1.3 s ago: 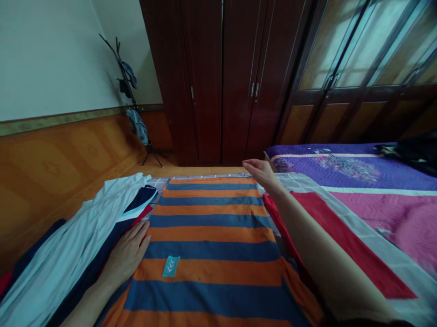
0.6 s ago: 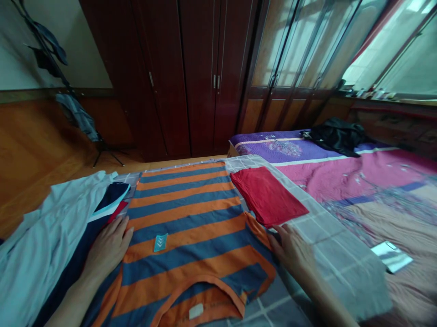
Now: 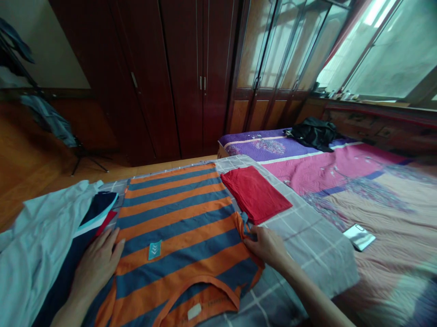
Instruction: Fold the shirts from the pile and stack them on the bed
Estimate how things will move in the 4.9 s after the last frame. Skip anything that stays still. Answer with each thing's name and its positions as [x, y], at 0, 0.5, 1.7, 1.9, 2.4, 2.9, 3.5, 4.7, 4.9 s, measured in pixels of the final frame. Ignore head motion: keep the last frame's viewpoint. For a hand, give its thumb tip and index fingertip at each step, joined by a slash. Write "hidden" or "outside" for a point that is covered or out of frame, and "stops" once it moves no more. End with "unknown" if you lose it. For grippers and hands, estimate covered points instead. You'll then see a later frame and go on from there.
orange and blue striped shirt: [179, 234] [181, 231] [180, 225] [180, 224] [179, 229] [179, 229] [175, 233] stops
left hand: [123, 242]/[120, 229] [123, 243]/[120, 229] [230, 215]/[234, 209] [225, 208]/[226, 204] [225, 212]/[228, 212] [227, 221]/[226, 213] [233, 229]/[231, 216] [236, 233]/[232, 214] [240, 235]/[237, 215]
right hand: [246, 236]/[249, 237] [264, 232]/[265, 227] [244, 228]/[239, 222] [243, 246]/[235, 237] [261, 259]/[252, 248] [259, 256]/[253, 248] [252, 261]/[243, 255] [256, 265]/[246, 265] [252, 267]/[249, 274]

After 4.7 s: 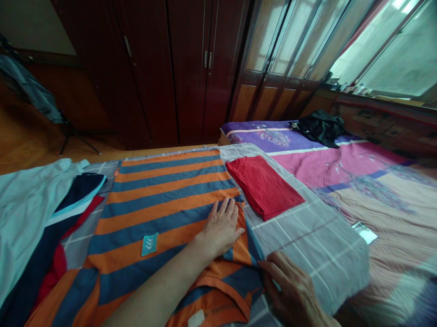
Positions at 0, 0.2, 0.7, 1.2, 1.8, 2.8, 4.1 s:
orange and blue striped shirt: [174, 227] [174, 227] [178, 227] [185, 217] [180, 220] [187, 219] [187, 215]
left hand: [244, 229]/[240, 208] [250, 232]/[245, 208] [256, 244]/[243, 205] [125, 265]/[130, 242] outside [24, 314]/[28, 318] [109, 242]/[117, 245]
right hand: [271, 269]/[258, 267] [266, 272]/[261, 279] [259, 257]/[257, 234] [232, 245]/[226, 217] outside outside outside/[143, 315]

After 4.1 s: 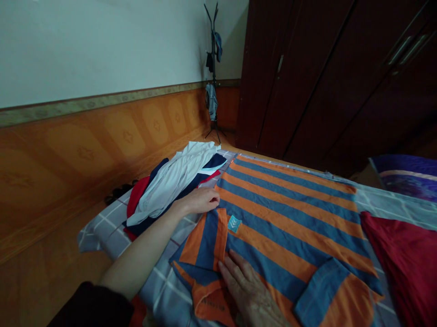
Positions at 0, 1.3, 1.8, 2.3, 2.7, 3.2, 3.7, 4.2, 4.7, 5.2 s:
orange and blue striped shirt: [277, 232] [272, 224] [273, 227] [272, 226] [273, 226] [272, 225] [274, 226] [273, 230] [270, 232] [269, 241]
left hand: [217, 203]/[218, 208] [219, 202]/[219, 203] [216, 205]/[213, 202] [220, 206]/[215, 205] [217, 204]/[213, 202] [215, 206]/[215, 208] [222, 223]/[217, 221] [225, 224]/[221, 225] [235, 229]/[230, 225] outside/[211, 326]

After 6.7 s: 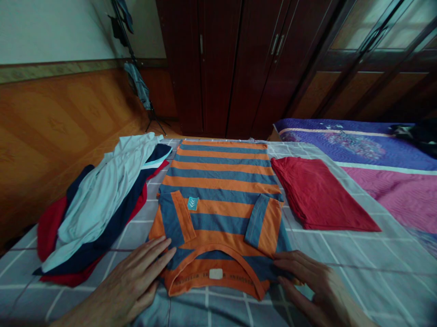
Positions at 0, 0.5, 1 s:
right hand: [283, 274]/[270, 266] [260, 247]/[254, 250] [262, 238]/[262, 217]

